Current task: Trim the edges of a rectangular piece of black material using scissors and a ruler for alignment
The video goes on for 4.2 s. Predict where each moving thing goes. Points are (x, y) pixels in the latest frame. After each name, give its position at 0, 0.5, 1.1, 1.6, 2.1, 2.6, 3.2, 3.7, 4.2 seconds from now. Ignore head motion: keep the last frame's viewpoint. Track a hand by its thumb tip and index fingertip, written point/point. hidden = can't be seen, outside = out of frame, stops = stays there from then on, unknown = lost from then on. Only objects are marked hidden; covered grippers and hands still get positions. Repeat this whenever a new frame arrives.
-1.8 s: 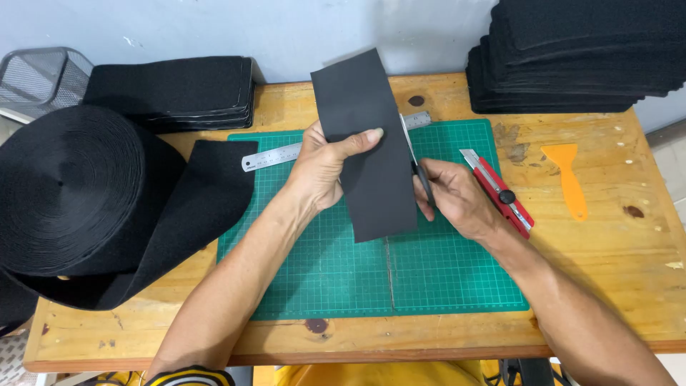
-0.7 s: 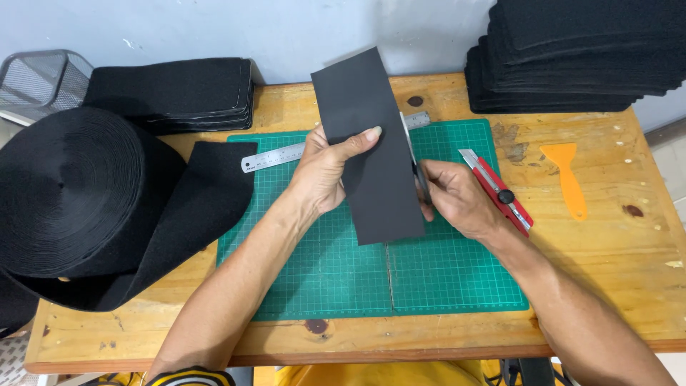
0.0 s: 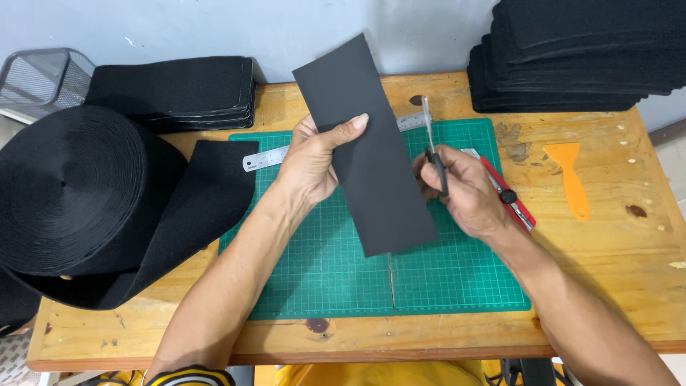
black rectangular sheet: (368, 148) (370, 151) (371, 156) (374, 160) (377, 163) (377, 159) (374, 177) (374, 178) (377, 184)
black-handled scissors: (433, 150) (417, 165) (416, 166) (416, 164) (417, 163) (426, 157) (426, 157) (412, 170) (414, 170)
left hand: (370, 119)/(361, 107) (372, 122)/(365, 109) (378, 127)/(369, 114) (380, 130)/(374, 117) (385, 135)/(378, 120) (383, 129)/(374, 118) (375, 125)/(365, 115) (381, 127)/(369, 118) (385, 131)/(373, 121)
right hand: (416, 166)/(420, 177) (407, 181)/(415, 198) (407, 182)/(416, 202) (408, 181)/(416, 197) (408, 180)/(416, 197) (411, 178)/(414, 184) (413, 174)/(422, 183) (402, 186)/(412, 200) (402, 185)/(410, 199)

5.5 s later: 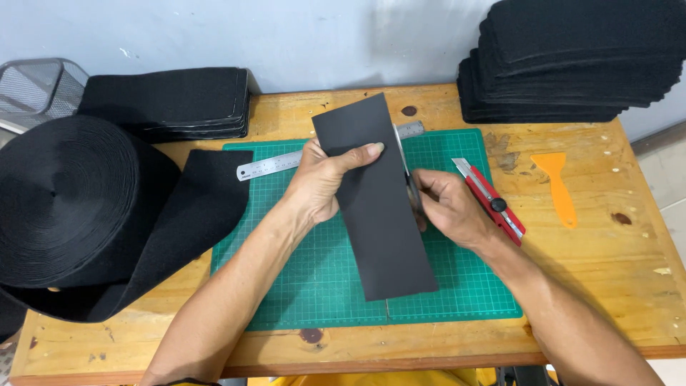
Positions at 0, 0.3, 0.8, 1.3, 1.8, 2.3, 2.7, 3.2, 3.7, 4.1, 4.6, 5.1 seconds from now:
black rectangular sheet: (377, 197) (375, 194) (376, 213) (381, 220) (381, 225) (383, 229) (382, 227) (372, 226) (361, 220) (342, 141) (281, 133) (278, 138)
black-handled scissors: (407, 174) (410, 180) (416, 169) (407, 177) (408, 175) (409, 173) (409, 173) (439, 146) (442, 145) (449, 140) (428, 156) (402, 181)
left hand: (385, 147)/(373, 137) (381, 142)/(368, 132) (371, 142)/(359, 131) (380, 150)/(368, 139) (386, 156)/(374, 144) (389, 159)/(377, 148) (388, 159)/(376, 149) (387, 164)/(378, 148) (377, 140)/(392, 160) (402, 201)/(405, 177) (376, 144)/(373, 144) (374, 138)/(369, 133)
right hand: (394, 190)/(406, 211) (392, 199)/(405, 192) (403, 185)/(408, 196) (396, 193)/(406, 208) (396, 193)/(405, 209) (397, 192)/(407, 206) (399, 190)/(409, 206) (431, 155)/(417, 172) (427, 164)/(442, 155) (429, 159)/(443, 152) (416, 170)/(414, 172) (395, 199)/(396, 212)

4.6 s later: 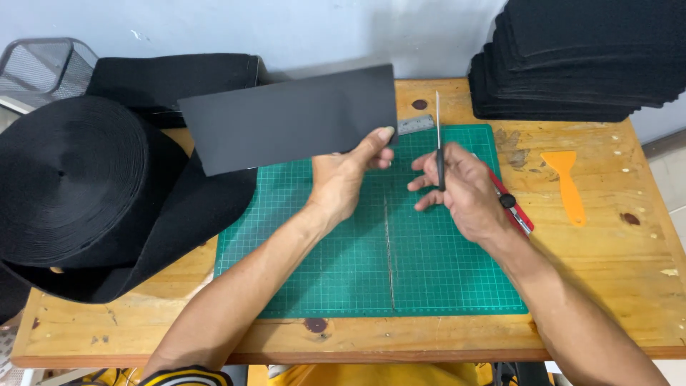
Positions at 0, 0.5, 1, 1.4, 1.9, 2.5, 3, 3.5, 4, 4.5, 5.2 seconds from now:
black rectangular sheet: (292, 119) (290, 122) (290, 124) (293, 129) (295, 129) (291, 127) (286, 127) (284, 128) stops
black-handled scissors: (439, 147) (412, 171) (410, 171) (413, 170) (411, 171) (414, 168) (408, 171) stops
right hand: (427, 161)/(424, 163) (405, 188)/(405, 203) (402, 188)/(401, 203) (401, 183)/(400, 204) (399, 185)/(402, 202) (403, 184)/(401, 202) (398, 188)/(402, 206) stops

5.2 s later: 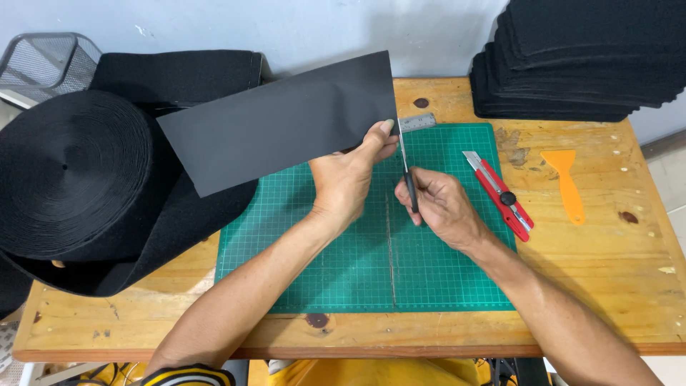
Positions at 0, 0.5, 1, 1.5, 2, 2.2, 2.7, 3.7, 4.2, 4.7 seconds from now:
black rectangular sheet: (283, 123) (281, 123) (280, 123) (282, 124) (290, 123) (293, 124) (299, 129) (315, 132) (318, 134) (324, 141)
black-handled scissors: (407, 169) (408, 168) (405, 168) (406, 168) (408, 168) (410, 168) (413, 163) (420, 160) (422, 155) (461, 136)
left hand: (392, 124)/(383, 122) (395, 124)/(383, 117) (394, 121)/(383, 119) (394, 123)/(384, 120) (397, 126)/(389, 125) (398, 127)/(393, 129) (407, 136)/(397, 132) (415, 147)/(407, 145) (415, 149)/(409, 150) (431, 152)/(411, 143)
right hand: (397, 186)/(402, 203) (400, 185)/(401, 203) (397, 183)/(401, 203) (397, 184)/(400, 203) (397, 186)/(403, 201) (401, 184)/(404, 202) (403, 177)/(406, 197) (405, 170)/(409, 191) (410, 169)/(416, 189) (432, 155)/(443, 146)

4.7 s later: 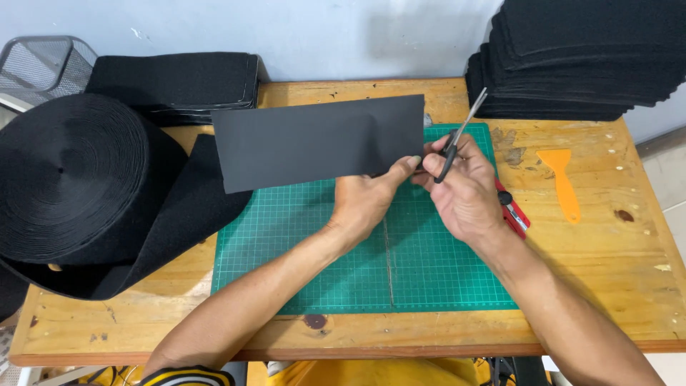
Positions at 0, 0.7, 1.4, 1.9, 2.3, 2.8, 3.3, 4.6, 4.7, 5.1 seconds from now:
black rectangular sheet: (320, 143) (355, 194) (344, 194) (328, 175) (333, 176) (335, 178) (337, 183) (345, 195) stops
black-handled scissors: (457, 137) (459, 133) (424, 157) (405, 176) (400, 175) (403, 177) (410, 174) (406, 172) stops
left hand: (426, 153)/(407, 144) (351, 163)/(372, 131) (381, 136)/(375, 147) (352, 115)/(348, 128) (356, 116)/(352, 128) (358, 118)/(354, 130) (363, 122)/(357, 135) (377, 137)/(377, 147) stops
right hand: (428, 155)/(439, 147) (441, 158)/(447, 142) (407, 181)/(415, 165) (403, 194)/(401, 205) (396, 199)/(401, 209) (398, 200)/(403, 210) (405, 189)/(402, 203) (400, 192)/(406, 204) (403, 195)/(407, 202) (406, 193)/(406, 205)

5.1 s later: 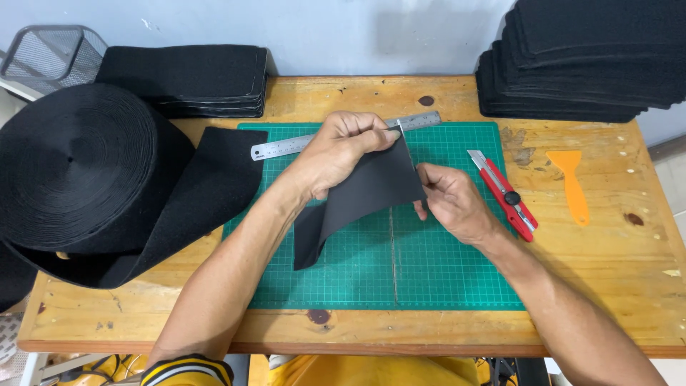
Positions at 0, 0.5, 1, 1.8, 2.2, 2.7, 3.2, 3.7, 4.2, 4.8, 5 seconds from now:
black rectangular sheet: (355, 194) (355, 193) (358, 190) (366, 204) (366, 204) (366, 204) (366, 204) (366, 204) (365, 213) (326, 144) (322, 154)
black-handled scissors: (414, 167) (414, 170) (424, 163) (422, 146) (406, 161) (414, 155) (413, 155) (440, 135) (446, 134) (543, 107) (543, 107)
left hand: (389, 136)/(391, 146) (388, 134)/(390, 143) (379, 121)/(383, 134) (408, 159)/(398, 131) (395, 141)/(392, 145) (380, 112)/(377, 128) (398, 152)/(376, 126) (395, 171)/(385, 135) (402, 196)/(396, 180) (346, 89)/(341, 81) (348, 100)/(339, 93)
right hand: (415, 191)/(415, 203) (411, 191)/(413, 204) (415, 189)/(414, 189) (426, 173)/(454, 145) (411, 189)/(437, 158) (416, 184)/(443, 153) (417, 185)/(444, 152) (440, 167)/(465, 142) (430, 162)/(452, 138) (516, 113)/(520, 118) (520, 113)/(518, 117)

